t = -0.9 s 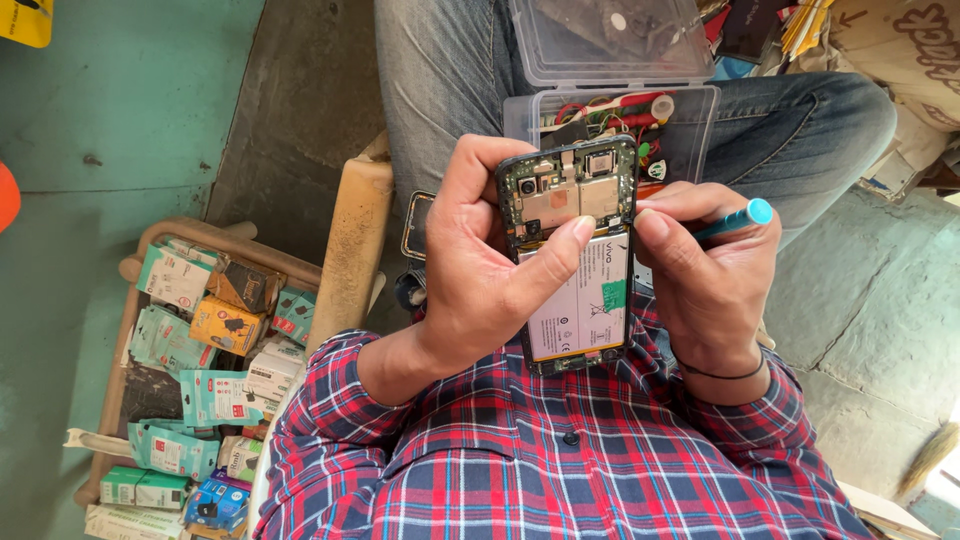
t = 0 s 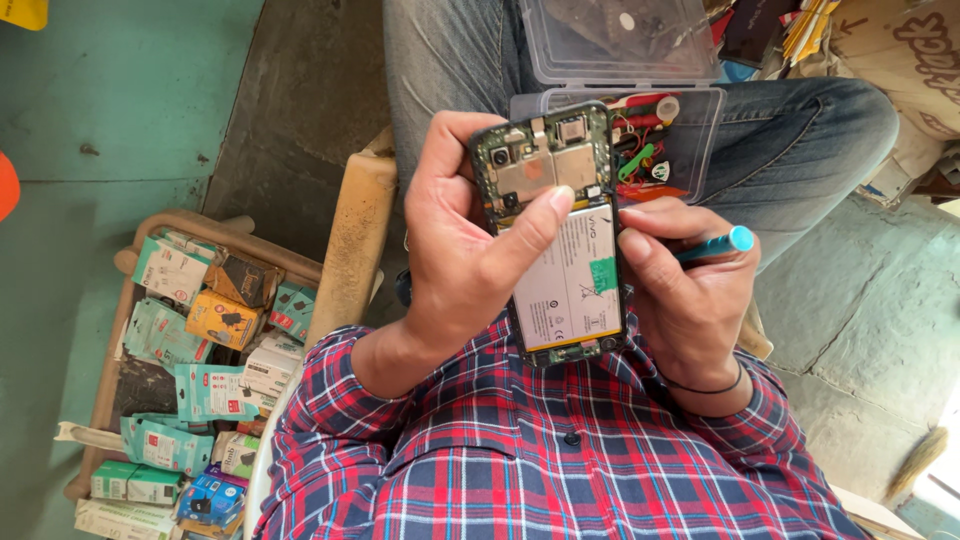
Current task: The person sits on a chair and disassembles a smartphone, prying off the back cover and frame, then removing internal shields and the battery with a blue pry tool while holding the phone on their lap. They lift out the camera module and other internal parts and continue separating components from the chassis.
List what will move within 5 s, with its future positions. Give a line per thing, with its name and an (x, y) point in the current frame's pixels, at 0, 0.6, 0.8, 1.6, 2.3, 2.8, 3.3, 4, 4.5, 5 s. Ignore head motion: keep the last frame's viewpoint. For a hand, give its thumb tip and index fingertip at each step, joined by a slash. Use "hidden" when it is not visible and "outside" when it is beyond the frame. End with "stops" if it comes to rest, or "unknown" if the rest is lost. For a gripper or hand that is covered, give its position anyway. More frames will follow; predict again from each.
opened smartphone with exposed battery: (552, 234) (527, 207) (515, 199) (501, 189) (502, 187) (498, 184) stops
blue precision screwdriver: (714, 247) (695, 258) (685, 261) (675, 269) (680, 269) (679, 274) (668, 277) (664, 261) stops
left hand: (562, 194)/(515, 151) (527, 157)/(483, 125) (512, 148)/(469, 118) (496, 138)/(455, 112) (503, 139)/(454, 110) unknown
right hand: (633, 240)/(636, 222) (615, 253)/(615, 221) (607, 262)/(606, 226) (606, 276)/(602, 234) (610, 272)/(607, 235) (609, 282)/(608, 236) (604, 286)/(605, 232) (599, 289)/(609, 225) (592, 290)/(599, 226) (602, 286)/(602, 227)

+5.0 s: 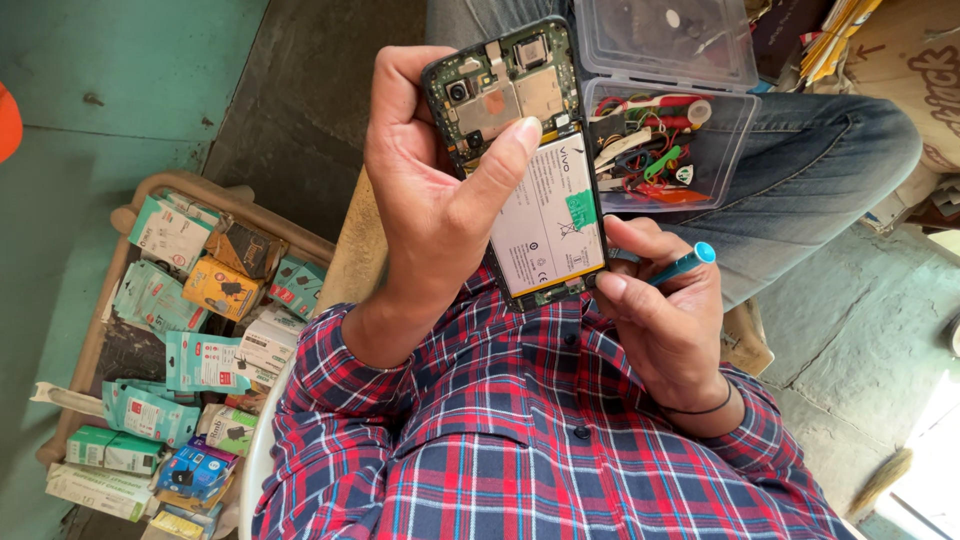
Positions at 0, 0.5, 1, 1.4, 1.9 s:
opened smartphone with exposed battery: (519, 165) (517, 167) (519, 172) (522, 177) (537, 196)
blue precision screwdriver: (678, 267) (675, 267) (693, 271) (699, 277) (702, 260)
left hand: (525, 127)/(469, 94) (523, 125)/(467, 93) (523, 129)/(467, 95) (528, 136)/(474, 100) (547, 157)/(496, 116)
right hand: (610, 285)/(617, 225) (609, 292)/(617, 229) (624, 280)/(620, 243) (615, 274)/(619, 247) (622, 242)/(620, 227)

